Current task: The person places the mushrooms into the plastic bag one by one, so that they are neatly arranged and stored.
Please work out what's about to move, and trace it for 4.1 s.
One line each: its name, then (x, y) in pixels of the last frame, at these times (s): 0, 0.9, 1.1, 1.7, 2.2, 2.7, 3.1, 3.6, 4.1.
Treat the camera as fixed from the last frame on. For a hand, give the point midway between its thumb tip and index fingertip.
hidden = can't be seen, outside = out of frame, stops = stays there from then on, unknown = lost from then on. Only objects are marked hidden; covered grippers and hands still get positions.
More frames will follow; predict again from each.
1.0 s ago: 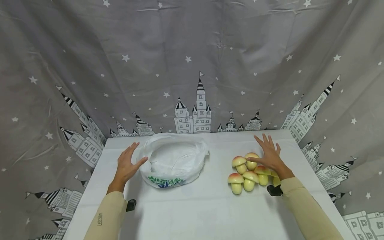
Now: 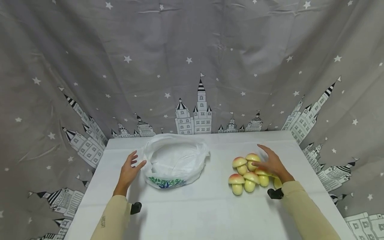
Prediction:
yellow toy mushroom with red-tipped cap: (253, 161) (253, 161) (253, 161) (253, 161) (252, 161) (252, 161) (254, 159) (252, 156) (250, 152)
right hand: (247, 153) (244, 155) (244, 155) (244, 156) (243, 156) (244, 156) (245, 155) (244, 151) (242, 147)

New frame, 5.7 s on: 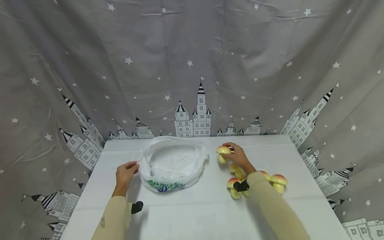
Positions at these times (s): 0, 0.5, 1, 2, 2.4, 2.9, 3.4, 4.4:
yellow toy mushroom with red-tipped cap: (223, 154) (216, 152) (211, 152) (198, 152) (191, 153) (184, 154) (175, 157) (162, 166)
right hand: (215, 149) (208, 148) (203, 147) (191, 148) (184, 149) (176, 151) (168, 153) (154, 163)

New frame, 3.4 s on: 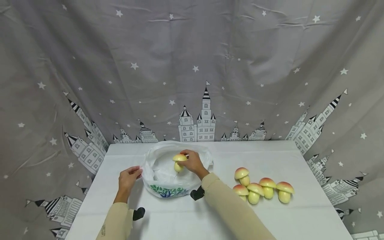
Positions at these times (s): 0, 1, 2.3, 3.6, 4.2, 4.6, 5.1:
yellow toy mushroom with red-tipped cap: (179, 161) (166, 171) (160, 176) stops
right hand: (172, 157) (158, 167) (152, 173) (192, 162) (211, 163) (224, 164) (229, 168)

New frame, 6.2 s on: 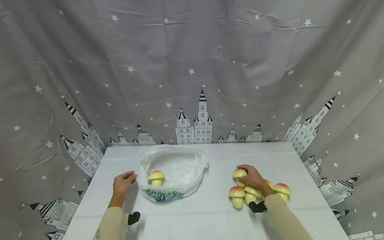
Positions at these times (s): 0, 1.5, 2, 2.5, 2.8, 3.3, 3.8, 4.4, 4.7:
yellow toy mushroom with red-tipped cap: (240, 177) (229, 173) (221, 167) (211, 164) (204, 162) (193, 161) (184, 164) (175, 168) (173, 172)
right hand: (230, 172) (221, 169) (213, 163) (205, 160) (198, 158) (186, 158) (177, 160) (169, 165) (166, 169)

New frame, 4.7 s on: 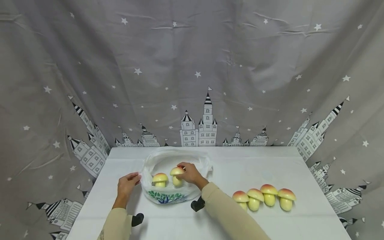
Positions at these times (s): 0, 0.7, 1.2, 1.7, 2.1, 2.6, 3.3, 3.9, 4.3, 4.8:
right hand: (170, 171) (168, 176) (174, 171) (191, 170) (206, 169) (229, 171) (253, 180) (256, 186) stops

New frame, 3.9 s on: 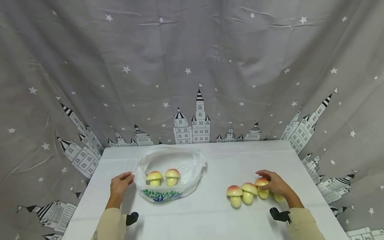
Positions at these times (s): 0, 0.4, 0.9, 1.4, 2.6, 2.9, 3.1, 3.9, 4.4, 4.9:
yellow toy mushroom with red-tipped cap: (262, 187) (262, 188) (261, 187) (260, 178) (229, 166) (223, 166) (219, 165) (202, 165) (194, 166) (187, 167)
yellow toy mushroom with red-tipped cap: (235, 195) (235, 195) (231, 196) (224, 202) (220, 204) stops
yellow toy mushroom with red-tipped cap: (249, 193) (249, 193) (248, 193) (248, 193) (232, 191) stops
right hand: (249, 181) (251, 184) (249, 184) (248, 174) (221, 161) (214, 161) (210, 160) (194, 161) (186, 161) (180, 163)

